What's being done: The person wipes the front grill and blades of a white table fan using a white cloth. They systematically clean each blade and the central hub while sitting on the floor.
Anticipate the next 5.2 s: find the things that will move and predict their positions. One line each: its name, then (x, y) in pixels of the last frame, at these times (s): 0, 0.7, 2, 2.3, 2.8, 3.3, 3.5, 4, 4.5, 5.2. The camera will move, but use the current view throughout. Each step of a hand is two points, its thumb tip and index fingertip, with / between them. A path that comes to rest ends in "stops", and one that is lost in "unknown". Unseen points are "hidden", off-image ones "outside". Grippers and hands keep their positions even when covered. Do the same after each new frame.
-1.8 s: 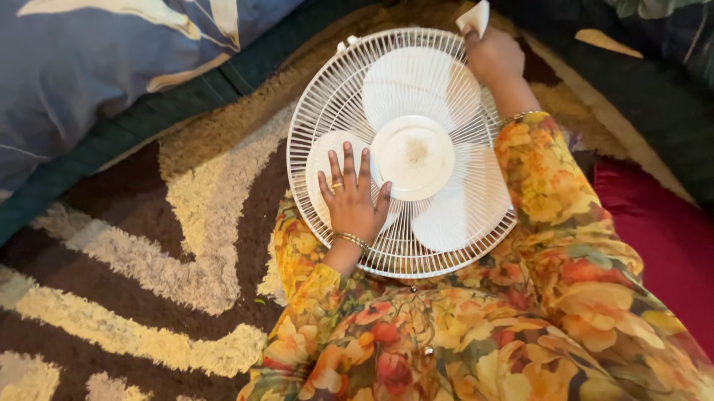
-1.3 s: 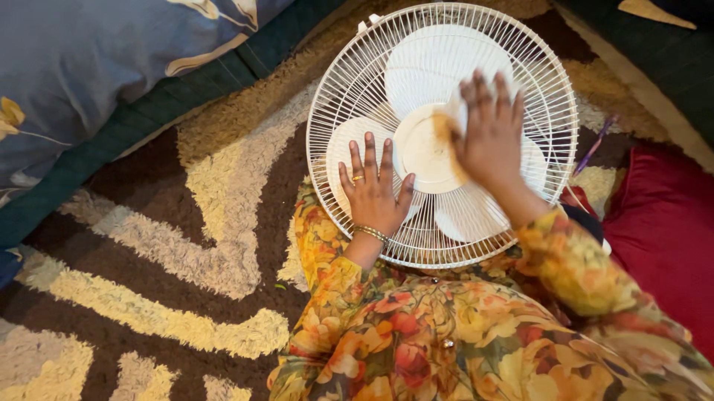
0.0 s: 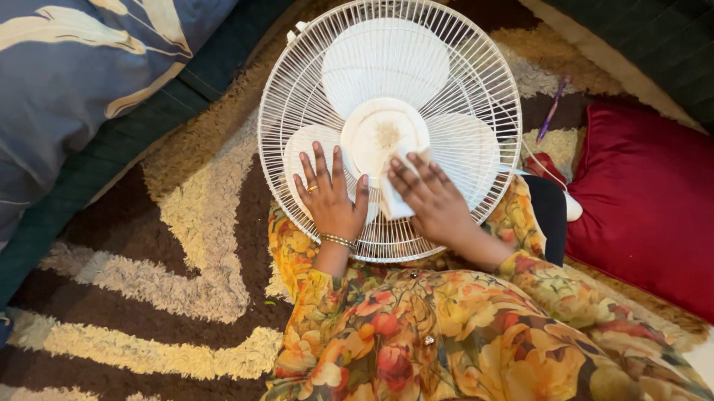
white table fan: (388, 135) (388, 130) (387, 131) (383, 131) (383, 129) (381, 132) (379, 133) (383, 130) (374, 133) (372, 134)
white cloth: (399, 187) (413, 187) (413, 173) (499, 105) (499, 115) (451, 121) (509, 107) (380, 174) (365, 193) (343, 158)
left hand: (364, 177)/(336, 147) (358, 179)/(346, 155) (357, 179)/(346, 157) (353, 179)/(343, 156) (353, 179)/(342, 156) (350, 180)/(340, 156) (351, 180)/(339, 157) (354, 180)/(342, 154) (358, 189)/(344, 172) (364, 178)/(335, 151)
right hand: (409, 206)/(395, 169) (427, 203)/(415, 162) (413, 191)/(410, 152) (488, 127)/(512, 101) (457, 147)/(508, 108) (412, 175)/(425, 129) (467, 139)/(493, 101) (373, 229)/(370, 190) (369, 184)/(364, 163) (370, 188)/(368, 148)

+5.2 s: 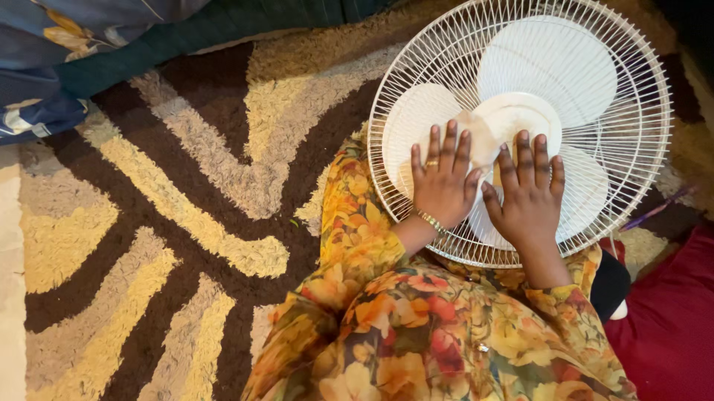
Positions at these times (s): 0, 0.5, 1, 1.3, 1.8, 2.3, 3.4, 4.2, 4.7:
white cloth: (466, 141) (396, 113) (469, 118) (497, 98) (457, 54) (515, 92) (525, 87) (533, 107) (533, 105)
left hand: (474, 170)/(462, 132) (383, 103)/(377, 89) (470, 120)/(446, 84) (487, 86)/(478, 45) (449, 46)/(429, 21) (509, 98)/(496, 55) (518, 104)/(510, 57) (531, 98)/(521, 53) (532, 101)/(521, 56)
right hand: (482, 182)/(503, 144) (483, 183)/(506, 147) (480, 183)/(502, 150) (482, 178)/(507, 143) (479, 177)/(504, 140) (491, 172)/(507, 138) (474, 151)/(455, 116) (431, 183)/(399, 168) (439, 202)/(398, 141)

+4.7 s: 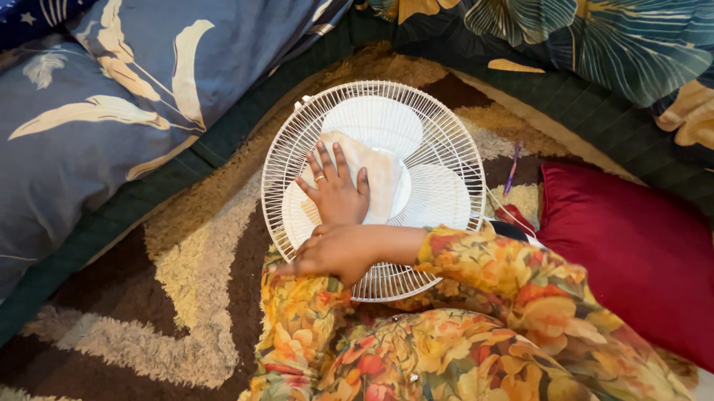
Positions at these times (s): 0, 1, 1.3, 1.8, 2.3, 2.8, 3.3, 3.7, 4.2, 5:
white table fan: (374, 192) (365, 196) (365, 198) (356, 199) (358, 203) stops
white cloth: (366, 173) (303, 136) (295, 119) (313, 102) (343, 111) (332, 107) (307, 118) (307, 148) (317, 170) (307, 102)
left hand: (362, 171)/(334, 146) (290, 130)/(269, 132) (272, 111)/(268, 127) (366, 85)/(343, 72) (354, 78)/(337, 95) (345, 86)/(338, 91) (352, 119)/(335, 96) (348, 163)/(335, 139) (353, 188)/(336, 164) (328, 104)/(318, 101)
right hand: (338, 293)/(269, 272) (366, 150)/(384, 113) (364, 156)/(385, 116) (362, 151)/(386, 112) (356, 160)/(377, 120) (353, 165)/(373, 123) (358, 166)/(369, 129) (358, 164)/(367, 131) (360, 165)/(366, 133) (363, 166)/(373, 133)

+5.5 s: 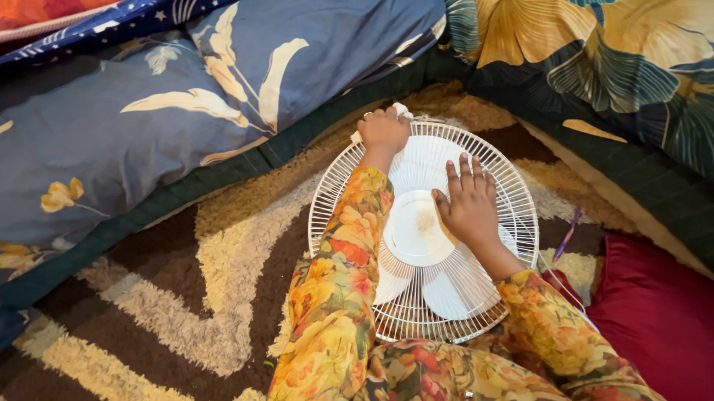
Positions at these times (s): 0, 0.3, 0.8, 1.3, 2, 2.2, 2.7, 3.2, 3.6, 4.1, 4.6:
white cloth: (390, 115) (393, 114) (393, 116) (394, 117) (394, 131) (398, 134) (415, 169) (413, 205) (359, 136) (343, 131) (340, 152)
left hand: (402, 116)/(391, 116) (404, 115)/(392, 115) (401, 119)/(393, 115) (401, 121)/(395, 116) (404, 141)/(397, 130) (408, 149)/(400, 138) (415, 187)/(407, 170) (427, 230)/(400, 201) (368, 148)/(345, 151) (346, 141)/(339, 140) (370, 148)/(353, 142)
right hand: (435, 191)/(452, 162) (435, 191)/(452, 163) (434, 192)/(449, 164) (435, 194)/(451, 165) (437, 193)/(452, 164) (438, 193)/(453, 164) (438, 164)/(451, 156) (403, 124)/(416, 110) (405, 128)/(419, 114) (405, 128)/(421, 105) (405, 128)/(417, 114)

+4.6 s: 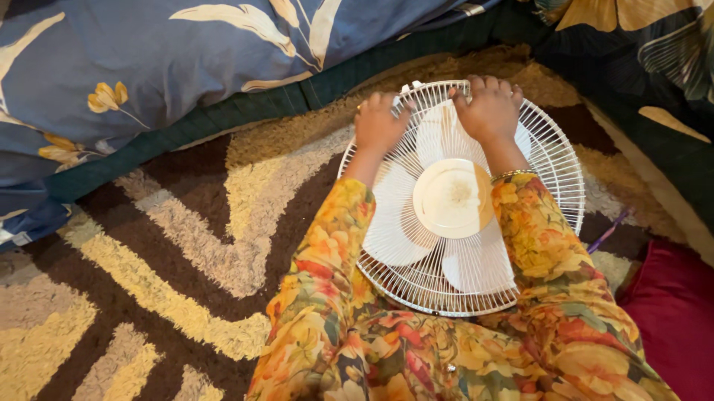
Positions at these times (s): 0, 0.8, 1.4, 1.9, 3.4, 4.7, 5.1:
white table fan: (457, 198) (458, 196) (455, 195) (456, 189) hidden (453, 180) (455, 180)
white cloth: (377, 106) (407, 179) (362, 136) (411, 203) (367, 194) (416, 178) (362, 117)
left hand: (410, 107)/(393, 97) (462, 202)/(433, 165) (382, 141)/(362, 122) (465, 231)/(440, 193) (397, 227)/(392, 199) (457, 222)/(438, 178) (410, 129)/(386, 103)

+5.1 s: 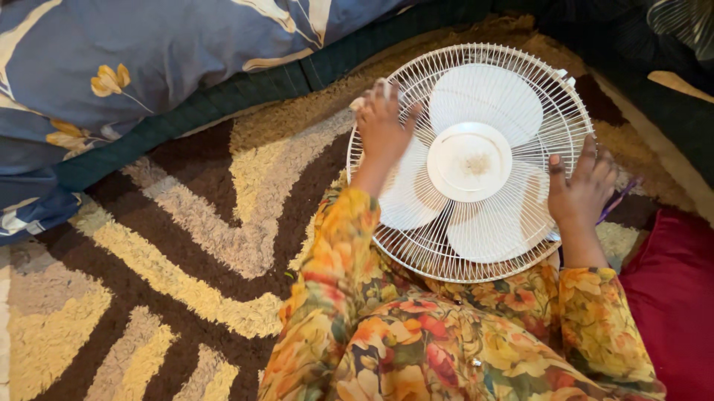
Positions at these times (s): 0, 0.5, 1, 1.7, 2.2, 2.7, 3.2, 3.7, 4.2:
white cloth: (370, 98) (451, 153) (362, 119) (357, 136) (425, 177) (432, 173) (377, 196) (434, 178) (414, 214)
left hand: (421, 109)/(395, 82) (498, 198)/(467, 154) (403, 136)/(371, 112) (383, 159)/(370, 142) (439, 204)/(440, 184) (440, 203)/(436, 195) (394, 221)/(390, 212) (458, 231)/(447, 192) (435, 251)/(432, 219)

